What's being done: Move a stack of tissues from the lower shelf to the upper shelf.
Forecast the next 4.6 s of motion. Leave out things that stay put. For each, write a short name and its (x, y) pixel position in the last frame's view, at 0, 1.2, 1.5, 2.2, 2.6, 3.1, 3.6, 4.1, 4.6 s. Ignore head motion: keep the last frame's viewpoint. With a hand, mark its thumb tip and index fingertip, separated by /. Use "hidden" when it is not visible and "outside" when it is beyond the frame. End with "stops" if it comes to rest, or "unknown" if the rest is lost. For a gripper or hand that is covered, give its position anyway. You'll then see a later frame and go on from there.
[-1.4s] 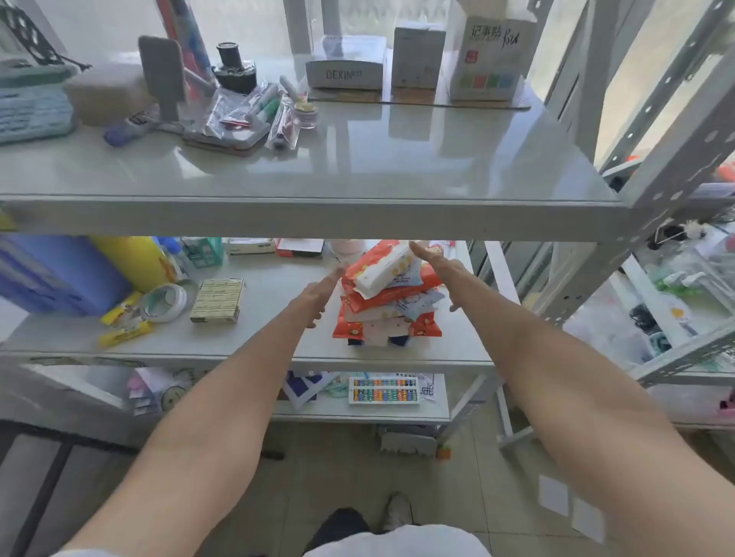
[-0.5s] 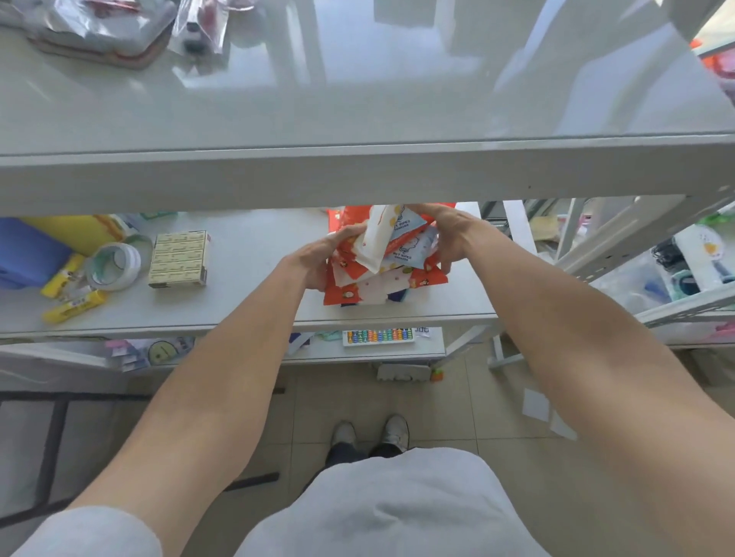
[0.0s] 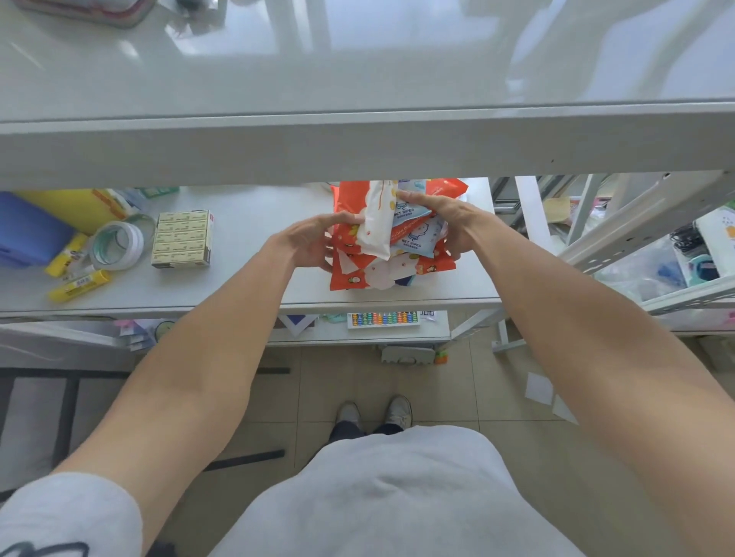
small light blue tissue pack: (410, 208) (421, 215) (432, 225) (496, 331) (655, 519) outside outside outside outside
small light blue tissue pack: (420, 237) (432, 261) (438, 273) (473, 380) (587, 540) outside outside outside outside
orange and white tissue pack: (367, 217) (372, 217) (382, 220) (448, 296) (601, 435) outside outside outside outside
orange and white tissue pack: (404, 227) (405, 256) (408, 268) (445, 357) (565, 498) outside outside outside outside
orange and white tissue pack: (358, 264) (376, 287) (377, 294) (399, 363) (499, 461) outside outside outside outside
orange and white tissue pack: (349, 278) (358, 302) (356, 309) (372, 365) (471, 454) outside outside outside outside
orange and white tissue pack: (433, 263) (433, 289) (435, 301) (456, 399) (547, 537) outside outside outside outside
purple and white wipes pack: (404, 281) hidden hidden hidden hidden hidden outside outside outside
left hand: (369, 225)/(359, 229) (375, 209)/(385, 225) (382, 214)/(393, 232) (446, 291)/(447, 312) (596, 438)/(567, 454) outside outside outside outside
right hand: (394, 195)/(406, 220) (423, 216)/(410, 228) (432, 226)/(419, 232) (494, 334)/(471, 328) (649, 518)/(607, 486) outside outside outside outside

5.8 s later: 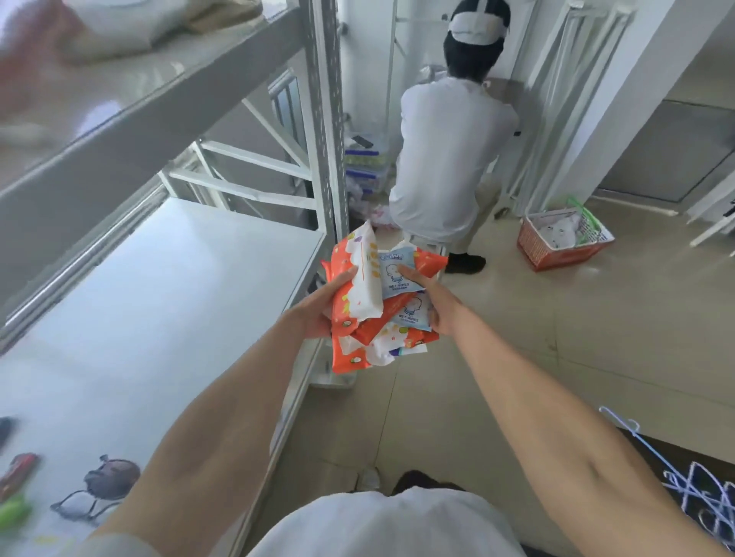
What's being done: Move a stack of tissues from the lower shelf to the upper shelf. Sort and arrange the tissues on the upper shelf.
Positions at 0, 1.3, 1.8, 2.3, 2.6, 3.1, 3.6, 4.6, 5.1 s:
small light blue tissue pack: (399, 272) (142, 297) (167, 279) (171, 278) (171, 278) (172, 230) (257, 265) stops
small light blue tissue pack: (413, 310) (192, 312) (211, 297) (215, 296) (215, 296) (215, 296) (215, 296) (257, 239) (272, 235)
orange and white tissue pack: (357, 276) (119, 345) (146, 323) (140, 319) (141, 322) (139, 321) (137, 314) stops
orange and white tissue pack: (388, 311) (174, 330) (195, 313) (185, 293) stops
orange and white tissue pack: (365, 341) (190, 374) (206, 357) (206, 351) stops
orange and white tissue pack: (350, 357) (191, 383) (205, 365) stops
orange and white tissue pack: (419, 336) (219, 320) (237, 308) stops
purple and white wipes pack: (405, 350) (220, 349) (235, 337) stops
left hand: (362, 272)/(369, 294) (112, 333)/(134, 360) (138, 308)/(153, 331) (133, 309)/(130, 348) (142, 305)/(148, 345) (139, 293)/(130, 357) (148, 298)/(107, 352) (201, 292)/(176, 288) (203, 293)/(177, 287)
right hand: (397, 272)/(391, 285) (143, 306)/(154, 323) (166, 289)/(173, 305) (157, 251)/(182, 257) (153, 257)/(180, 257) (153, 229)/(168, 228) (252, 268)/(258, 254) (261, 243)/(246, 226) (260, 271)/(249, 253)

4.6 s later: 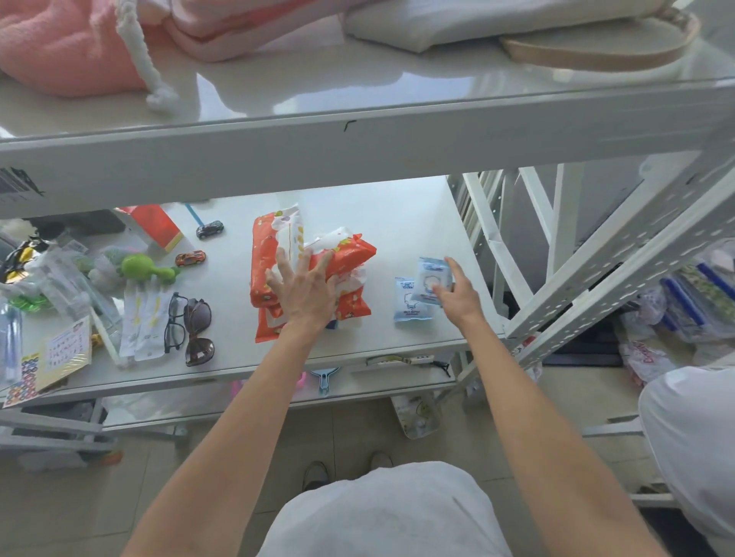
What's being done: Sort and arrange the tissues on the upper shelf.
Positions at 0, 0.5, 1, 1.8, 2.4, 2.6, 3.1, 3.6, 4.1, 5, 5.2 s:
small light blue tissue pack: (411, 301) (412, 298) (428, 286) (423, 283) (423, 283) (423, 283) (423, 283) (423, 283) hidden hidden hidden
small light blue tissue pack: (433, 280) (448, 290) (464, 283) (459, 279) stops
orange and white tissue pack: (277, 253) (277, 253) (277, 253) (367, 242) (376, 286) (376, 308) stops
orange and white tissue pack: (339, 255) (339, 255) (339, 255) (339, 255) (316, 257) (326, 258) (382, 274) (369, 287) stops
orange and white tissue pack: (347, 283) (347, 283) (347, 283) (347, 283) (347, 283) (347, 283) (328, 282) (352, 261) (388, 264) (374, 265) (377, 273)
orange and white tissue pack: (270, 326) (270, 326) (270, 326) (270, 326) (270, 326) (270, 326) (270, 326) (270, 326) (284, 287) (396, 257) (391, 261)
orange and white tissue pack: (350, 306) (350, 306) (350, 306) (350, 306) (350, 306) (350, 306) (350, 306) (350, 306) (350, 306) (337, 272) (335, 270)
left hand: (337, 276)/(331, 256) (337, 279)/(332, 256) (331, 263)/(309, 235) (348, 279)/(319, 240) (328, 280)/(289, 268) (352, 276)/(304, 272) (328, 291)/(295, 254) (373, 280)/(323, 268) (295, 286)/(276, 307) (340, 275)/(314, 289) (328, 273)/(319, 285)
right hand: (433, 286)/(445, 259) (405, 305)/(421, 281) (404, 300)/(416, 279) (363, 242)/(371, 246) (388, 291)/(406, 280) (366, 251)/(366, 272) (396, 269)/(411, 256) (361, 258)/(364, 270) (397, 255)/(410, 255) (401, 243)/(416, 256) (399, 246)/(419, 240)

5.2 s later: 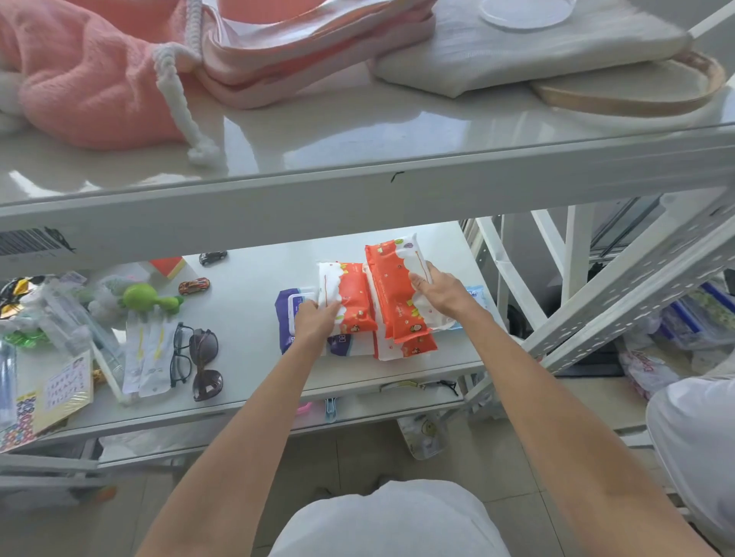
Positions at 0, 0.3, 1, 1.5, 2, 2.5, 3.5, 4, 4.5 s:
orange and white tissue pack: (404, 287) (402, 283) (412, 278) (429, 286) hidden hidden (402, 288) (401, 283) (334, 308)
orange and white tissue pack: (346, 296) (357, 277) (371, 268) (397, 283) (403, 285) (406, 286) (341, 330) (353, 316) (362, 319)
purple and white wipes pack: (295, 317) (295, 317) (295, 317) (295, 317) (294, 321) (234, 331) stops
purple and white wipes pack: (348, 342) (348, 342) (348, 342) (348, 342) (340, 308) (277, 322) (283, 328) stops
left hand: (339, 300)/(329, 312) (351, 278)/(343, 291) (365, 273)/(357, 282) (389, 299)/(383, 304) (371, 309)/(358, 290) (311, 330)/(301, 302) (337, 332)/(334, 340) (364, 301)/(351, 313) (339, 304)/(334, 315)
right hand: (410, 271)/(428, 263) (422, 262)/(431, 261) (396, 286)/(421, 257) (422, 282)/(416, 272) (414, 270)/(428, 268) (411, 276)/(423, 283) (399, 286)/(429, 280) (398, 284)/(429, 282) (415, 286)/(436, 288)

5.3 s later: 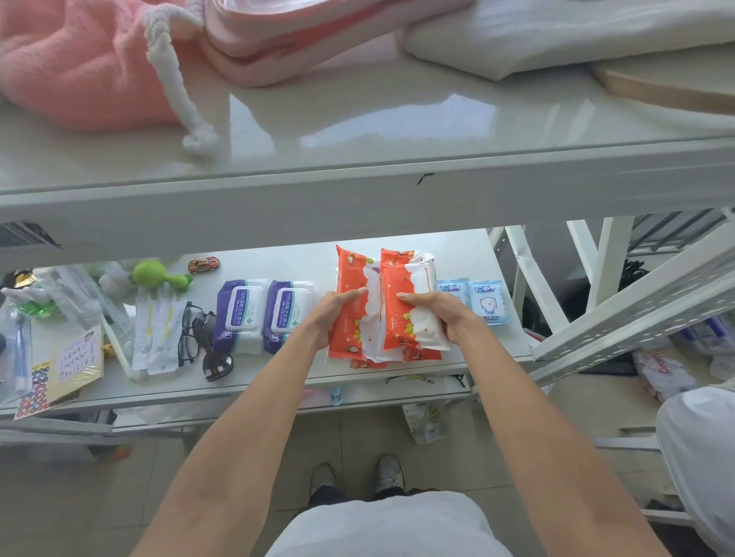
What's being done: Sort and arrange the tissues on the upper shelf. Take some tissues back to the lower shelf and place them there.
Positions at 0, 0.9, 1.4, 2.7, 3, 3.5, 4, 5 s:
orange and white tissue pack: (416, 355) (338, 426) outside outside outside outside hidden hidden
orange and white tissue pack: (411, 300) (287, 387) outside outside outside outside outside outside
orange and white tissue pack: (358, 306) (232, 448) outside outside outside outside outside outside
orange and white tissue pack: (370, 363) (292, 490) outside outside outside outside outside outside
left hand: (370, 292)/(370, 300) (245, 433)/(248, 419) outside outside outside outside outside outside
right hand: (396, 304)/(398, 300) (277, 396)/(273, 386) outside outside outside outside outside outside

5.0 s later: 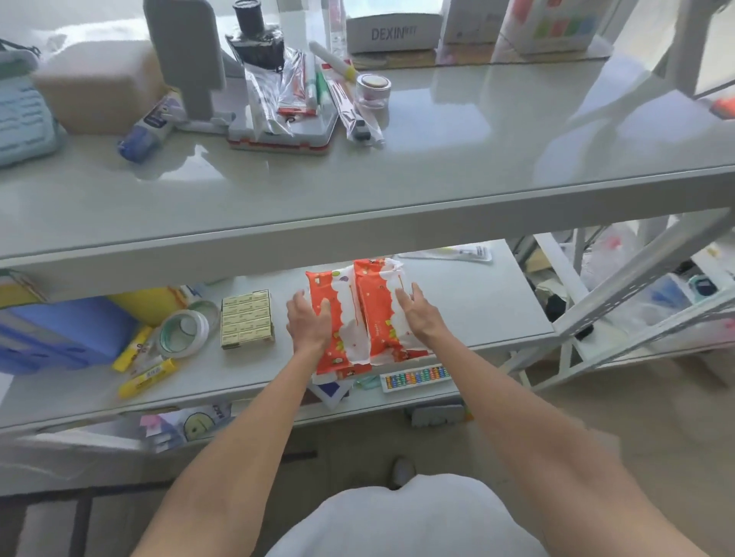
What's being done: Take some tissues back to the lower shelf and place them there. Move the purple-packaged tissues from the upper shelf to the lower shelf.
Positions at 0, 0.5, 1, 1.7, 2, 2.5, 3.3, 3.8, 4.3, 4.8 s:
left hand: (323, 298)/(311, 296) (545, 398)/(551, 402) outside outside outside outside outside outside outside outside
right hand: (399, 287)/(413, 284) (576, 439)/(585, 430) outside outside outside outside outside outside outside outside

